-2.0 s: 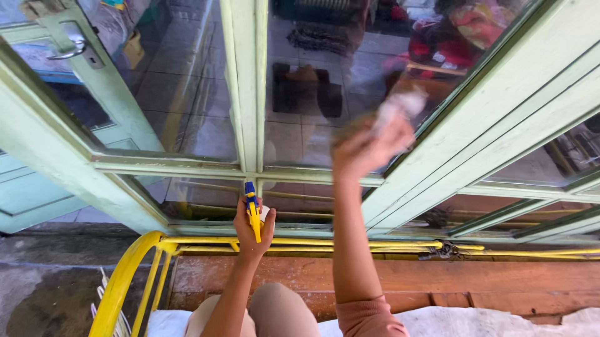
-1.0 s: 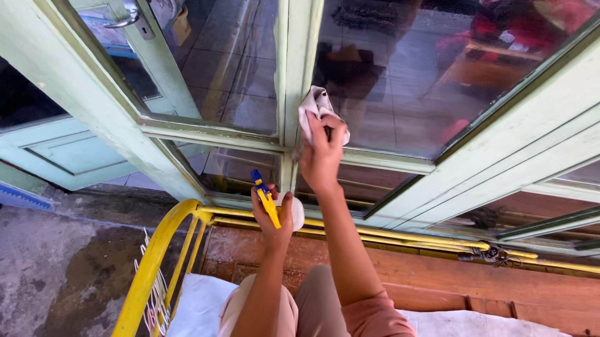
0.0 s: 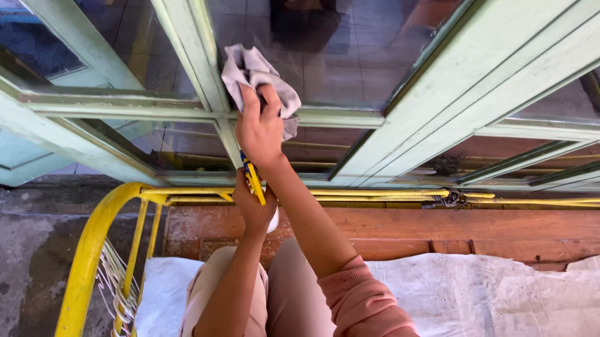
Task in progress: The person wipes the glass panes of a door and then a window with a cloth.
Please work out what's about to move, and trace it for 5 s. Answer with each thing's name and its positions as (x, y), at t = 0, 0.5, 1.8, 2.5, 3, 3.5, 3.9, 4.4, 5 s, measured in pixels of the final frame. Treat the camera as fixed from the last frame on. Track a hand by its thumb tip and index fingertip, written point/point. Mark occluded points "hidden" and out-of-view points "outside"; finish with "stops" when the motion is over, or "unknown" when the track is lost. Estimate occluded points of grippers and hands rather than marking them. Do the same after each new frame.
spray bottle with yellow and blue trigger head: (258, 189) (282, 201) (205, 177) (206, 171) (200, 166) (196, 175) (204, 172) (189, 174) (194, 170)
beige cleaning cloth: (260, 82) (360, 158) (284, 161) (256, 142) (332, 141) (316, 163) (270, 161) (325, 174) (260, 174)
left hand: (271, 177)/(258, 171) (300, 190)/(285, 191) (224, 164)/(203, 161) (224, 157)/(205, 155) (218, 155)/(198, 153) (215, 161)/(195, 158) (222, 160)/(201, 155) (206, 160)/(187, 156) (213, 162)/(193, 157)
right hand: (246, 106)/(240, 85) (354, 166)/(380, 153) (284, 170)/(293, 156) (248, 152)/(249, 137) (333, 144)/(341, 137) (311, 166)/(324, 160) (268, 164)/(275, 154) (328, 171)/(343, 174) (274, 169)/(268, 162)

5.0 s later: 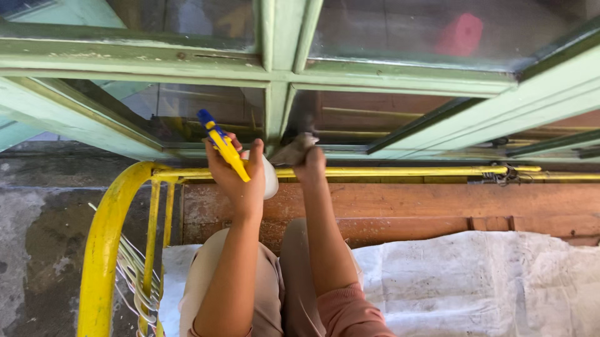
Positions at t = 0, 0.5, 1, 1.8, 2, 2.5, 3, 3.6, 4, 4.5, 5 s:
spray bottle with yellow and blue trigger head: (235, 157) (210, 159) (205, 156) (186, 235) (162, 250) (126, 266) (139, 258) (139, 263) (154, 261) (150, 277) (171, 258)
beige cleaning cloth: (295, 150) (372, 148) (291, 148) (265, 118) (249, 103) (98, 105) (234, 98) (116, 127) (230, 129) (180, 128) (184, 130)
left hand: (261, 145)/(233, 139) (234, 142)/(204, 138) (230, 141)/(204, 136) (205, 222)/(191, 224) (182, 236)/(170, 234) (146, 249)/(133, 252) (157, 242)/(145, 242) (157, 245)/(144, 248) (168, 243)/(158, 245) (167, 260)/(154, 262) (187, 244)/(175, 245)
right hand: (312, 143)/(305, 135) (381, 141)/(384, 143) (301, 136)/(295, 132) (253, 138)/(271, 125) (231, 121)/(236, 99) (115, 132)/(97, 114) (227, 112)/(220, 104) (150, 152)/(119, 143) (248, 123)/(244, 132) (198, 144)/(193, 139) (196, 140)/(182, 150)

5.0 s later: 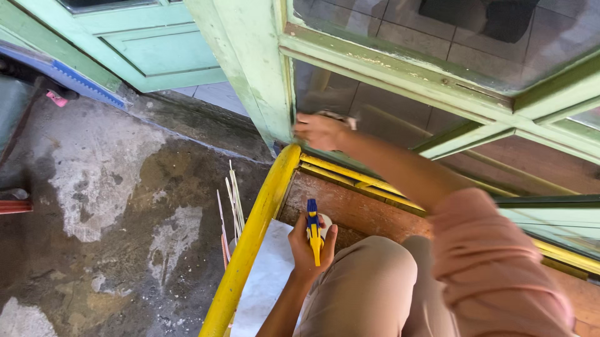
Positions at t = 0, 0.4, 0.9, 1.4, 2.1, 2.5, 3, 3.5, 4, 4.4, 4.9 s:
spray bottle with yellow and blue trigger head: (316, 232) (304, 239) (303, 235) (306, 234) (387, 256) hidden hidden hidden hidden hidden hidden
beige cleaning cloth: (330, 124) (371, 144) (336, 137) (362, 145) (405, 155) hidden hidden hidden hidden hidden outside
left hand: (334, 226)/(322, 223) (320, 229)/(310, 226) (320, 226)/(309, 221) (323, 229)/(311, 225) (417, 245)/(395, 238) unknown
right hand: (336, 136)/(320, 140) (357, 162)/(340, 148) (320, 138)/(309, 138) (344, 157)/(337, 147) (440, 184)/(402, 163) unknown

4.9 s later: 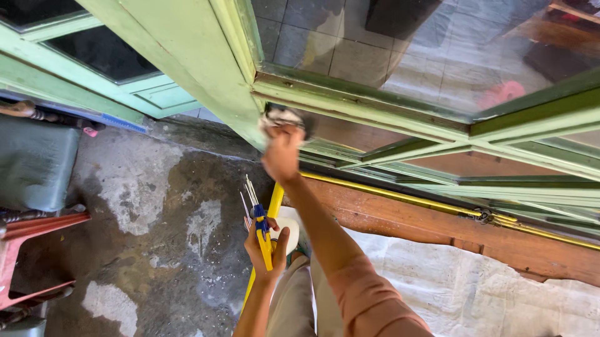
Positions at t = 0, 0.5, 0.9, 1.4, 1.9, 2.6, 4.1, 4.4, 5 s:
spray bottle with yellow and blue trigger head: (271, 237) (261, 246) (267, 237) (259, 226) (251, 235) (255, 233) (307, 252) (374, 273) (413, 229)
beige cleaning cloth: (282, 123) (383, 153) (276, 125) (370, 153) (292, 143) (274, 146) (370, 192) (472, 208) outside
left hand: (286, 229)/(274, 228) (277, 236)/(266, 237) (281, 230)/(270, 229) (270, 218)/(261, 216) (264, 227)/(254, 229) (266, 224)/(257, 225) (333, 243)/(314, 239) (428, 269)/(388, 255) (478, 233)/(427, 227)
right hand: (282, 143)/(284, 127) (370, 160)/(393, 152) (271, 142)/(273, 132) (356, 159)/(378, 155) (293, 156)/(299, 144) (273, 150)/(284, 136) (399, 197)/(383, 182) (550, 237)/(500, 178) outside

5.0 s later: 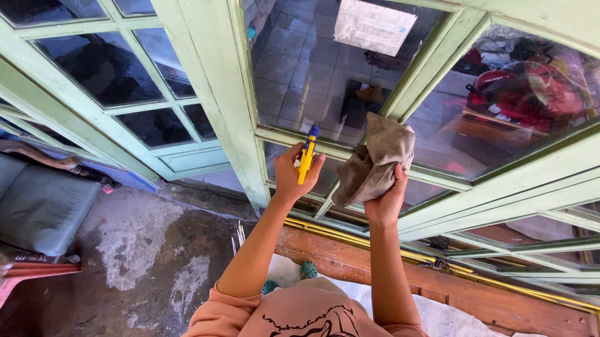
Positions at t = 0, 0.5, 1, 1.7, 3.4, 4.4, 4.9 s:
spray bottle with yellow and blue trigger head: (306, 157) (292, 175) (266, 172) (263, 173) (261, 179) (258, 180) (252, 186)
beige cleaning cloth: (377, 161) (375, 96) (277, 64) (392, 54) (372, 101) (362, 127) (269, 118)
left hand: (323, 156)/(312, 159) (310, 162)/(299, 160) (279, 160)/(271, 160) (274, 160)/(266, 160) (270, 166)/(263, 167) (267, 169)/(259, 171) (261, 173)/(253, 175)
right hand: (400, 167)/(389, 150) (350, 114)/(388, 101) (259, 85)/(263, 51) (344, 70)/(370, 49) (348, 107)/(357, 92) (342, 134)/(355, 121) (260, 131)/(258, 114)

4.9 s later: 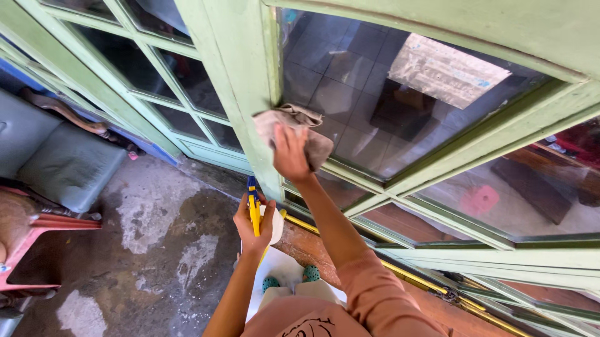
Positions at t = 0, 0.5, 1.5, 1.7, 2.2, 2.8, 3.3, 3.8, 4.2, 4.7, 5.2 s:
spray bottle with yellow and blue trigger head: (261, 213) (271, 212) (313, 248) (374, 285) outside outside outside outside outside hidden hidden
beige cleaning cloth: (292, 133) (365, 170) (377, 220) (456, 312) outside outside outside outside outside hidden hidden
left hand: (273, 200)/(264, 201) (283, 203)/(275, 202) (330, 250)/(324, 242) (389, 297)/(382, 286) outside outside outside outside outside unknown
right hand: (281, 144)/(282, 128) (353, 173)/(357, 163) (362, 239)/(376, 223) (432, 323)/(460, 318) outside outside outside outside outside unknown

